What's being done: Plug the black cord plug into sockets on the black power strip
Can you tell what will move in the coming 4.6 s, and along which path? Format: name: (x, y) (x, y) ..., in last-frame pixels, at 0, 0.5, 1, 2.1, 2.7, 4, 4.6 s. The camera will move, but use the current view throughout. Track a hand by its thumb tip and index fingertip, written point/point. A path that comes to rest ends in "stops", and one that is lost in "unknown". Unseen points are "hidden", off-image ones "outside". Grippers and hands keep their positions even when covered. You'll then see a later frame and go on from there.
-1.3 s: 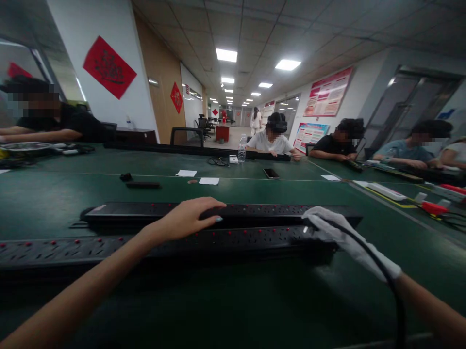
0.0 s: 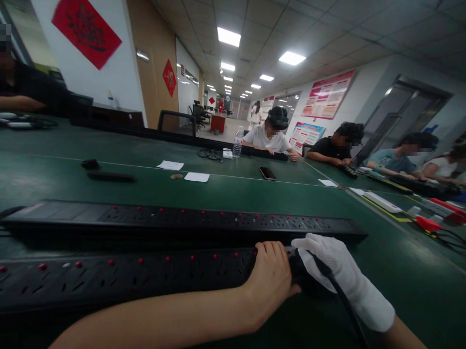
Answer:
black plug with cord: (306, 255) (292, 260) (293, 262) (289, 262) stops
left hand: (298, 283)/(275, 250) (288, 291)/(265, 253) (291, 290)/(268, 252) (289, 287)/(276, 241) stops
right hand: (305, 253)/(294, 243) (292, 260)/(283, 248) (289, 255)/(280, 247) (286, 268)/(279, 255) (285, 268)/(279, 256) (284, 269)/(279, 252) (286, 272)/(279, 255)

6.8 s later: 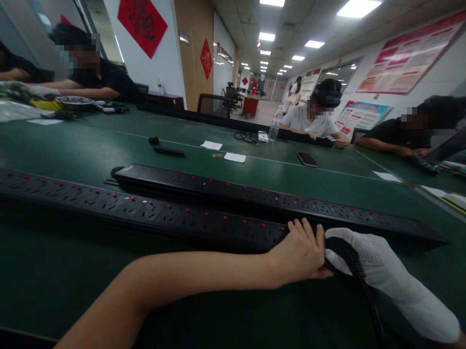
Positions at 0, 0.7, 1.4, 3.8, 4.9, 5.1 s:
black plug with cord: (338, 247) (337, 247) (337, 243) (315, 241) stops
left hand: (335, 270)/(321, 224) (335, 271)/(321, 224) (335, 272)/(320, 225) (311, 266)/(301, 223) stops
right hand: (330, 253)/(327, 236) (330, 252)/(328, 236) (332, 248)/(328, 238) (309, 246)/(305, 230) stops

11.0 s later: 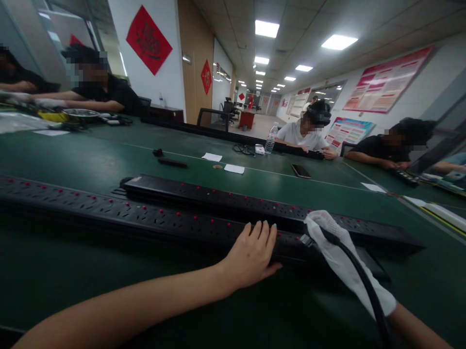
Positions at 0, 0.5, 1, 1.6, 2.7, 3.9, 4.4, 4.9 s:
black plug with cord: (315, 234) (297, 236) (299, 237) (295, 241) (290, 242) stops
right hand: (311, 225)/(304, 221) (287, 230)/(286, 227) (292, 235)/(288, 229) (283, 236)/(285, 234) (283, 244)/(284, 237) stops

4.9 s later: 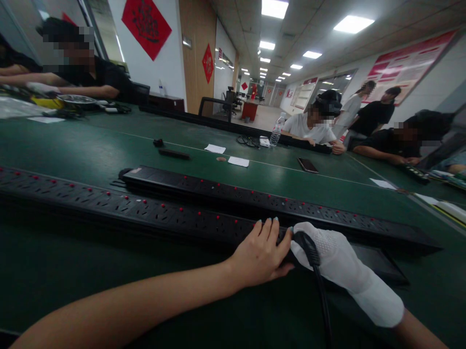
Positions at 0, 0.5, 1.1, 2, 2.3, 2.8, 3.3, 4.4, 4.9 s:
black plug with cord: (304, 241) (304, 241) (304, 241) (304, 241) (304, 241) (312, 238) (291, 227) (282, 238) (284, 238)
left hand: (292, 265)/(290, 231) (293, 265)/(291, 231) (293, 265)/(290, 231) (293, 265)/(291, 231) (293, 265)/(291, 231) (291, 264)/(273, 218) (277, 260)/(271, 222) stops
right hand: (296, 246)/(296, 236) (296, 244)/(296, 236) (295, 245)/(295, 235) (296, 244)/(295, 236) (297, 246)/(294, 235) (311, 232)/(304, 226) (283, 228)/(280, 223) (274, 239)/(275, 231) (274, 240)/(275, 228)

